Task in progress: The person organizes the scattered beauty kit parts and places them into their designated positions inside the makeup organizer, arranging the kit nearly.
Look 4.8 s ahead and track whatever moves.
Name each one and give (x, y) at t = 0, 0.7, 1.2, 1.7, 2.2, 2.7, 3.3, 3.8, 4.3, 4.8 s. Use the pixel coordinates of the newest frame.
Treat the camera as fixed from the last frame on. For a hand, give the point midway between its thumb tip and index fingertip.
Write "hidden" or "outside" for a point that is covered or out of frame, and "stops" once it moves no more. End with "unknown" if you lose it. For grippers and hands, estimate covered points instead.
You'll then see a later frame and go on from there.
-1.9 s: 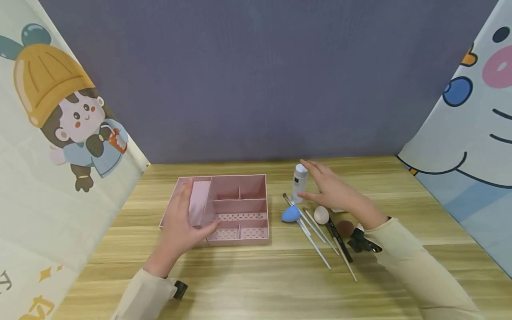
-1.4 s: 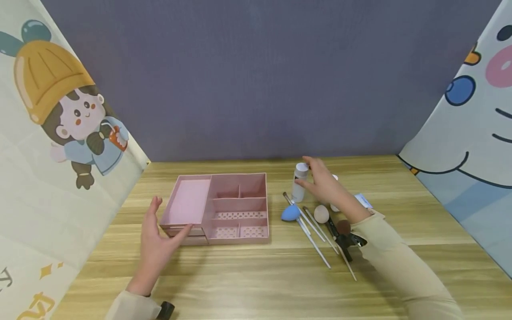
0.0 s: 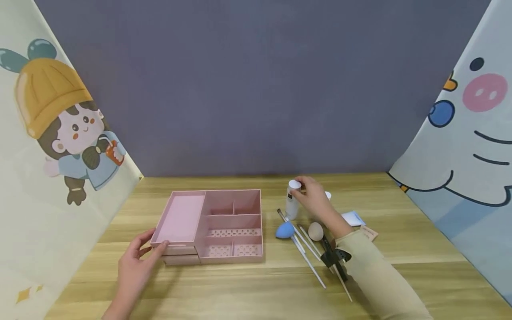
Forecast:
white bottle with black label: (293, 199) (287, 191) (283, 183) (276, 173) (261, 169) (246, 171) (226, 179) (218, 188) (215, 194) (213, 200)
right hand: (296, 187) (290, 176) (285, 166) (277, 154) (261, 148) (246, 151) (226, 160) (217, 171) (214, 180) (212, 190)

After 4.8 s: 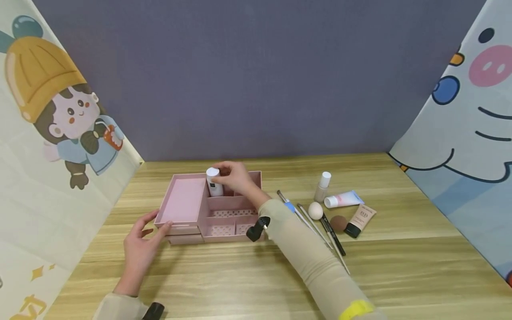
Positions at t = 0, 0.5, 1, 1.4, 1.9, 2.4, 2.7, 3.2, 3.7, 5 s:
small beige bottle with white cap: (322, 187) (322, 187) (322, 187) (322, 187) (322, 187) (322, 187) (322, 187) (322, 187) (322, 187) (324, 171)
right hand: (212, 174) (211, 175) (215, 172) (224, 168) (238, 164) (258, 160) (267, 161) (286, 160) (303, 159) (330, 168)

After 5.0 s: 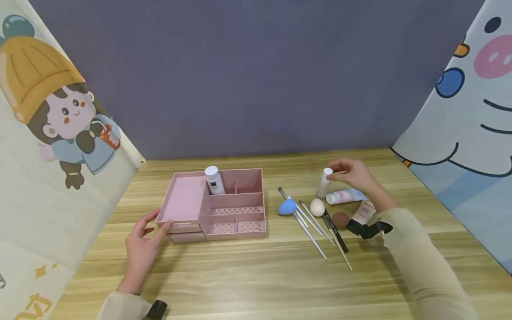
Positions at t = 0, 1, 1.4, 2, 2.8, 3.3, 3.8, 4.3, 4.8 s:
small beige bottle with white cap: (324, 183) (324, 180) (314, 188) (303, 181) (286, 165) (271, 165) (255, 165) (240, 168) (231, 172)
right hand: (331, 172) (330, 169) (325, 172) (313, 165) (291, 150) (276, 149) (257, 148) (239, 154) (229, 159)

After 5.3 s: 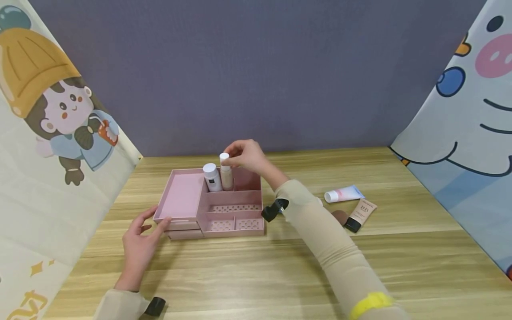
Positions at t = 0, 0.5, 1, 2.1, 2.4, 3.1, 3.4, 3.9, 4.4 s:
small beige bottle with white cap: (226, 172) (226, 178) (224, 180) (225, 182) stops
right hand: (224, 160) (224, 167) (224, 172) (225, 174) (226, 169) (246, 163) (258, 159) (281, 157) (301, 157)

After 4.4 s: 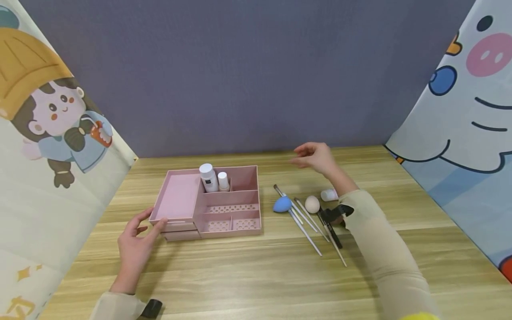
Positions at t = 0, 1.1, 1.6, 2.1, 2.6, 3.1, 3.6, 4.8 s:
pale blue and pink cream tube: (331, 195) (331, 195) (319, 206) (317, 204) (318, 206) (319, 205) (317, 204) (299, 190)
right hand: (296, 157) (333, 180) (345, 191) (343, 193) (342, 191) (341, 192) (341, 190) (332, 170)

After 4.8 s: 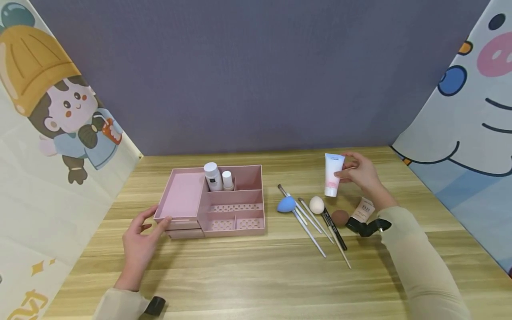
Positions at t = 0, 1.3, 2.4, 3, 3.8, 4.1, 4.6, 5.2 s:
pale blue and pink cream tube: (333, 174) (300, 165) (270, 164) (257, 166) (246, 170) (244, 173) (242, 177) (242, 181)
right hand: (342, 164) (309, 155) (278, 155) (264, 159) (253, 164) (250, 166) (250, 171) (247, 176)

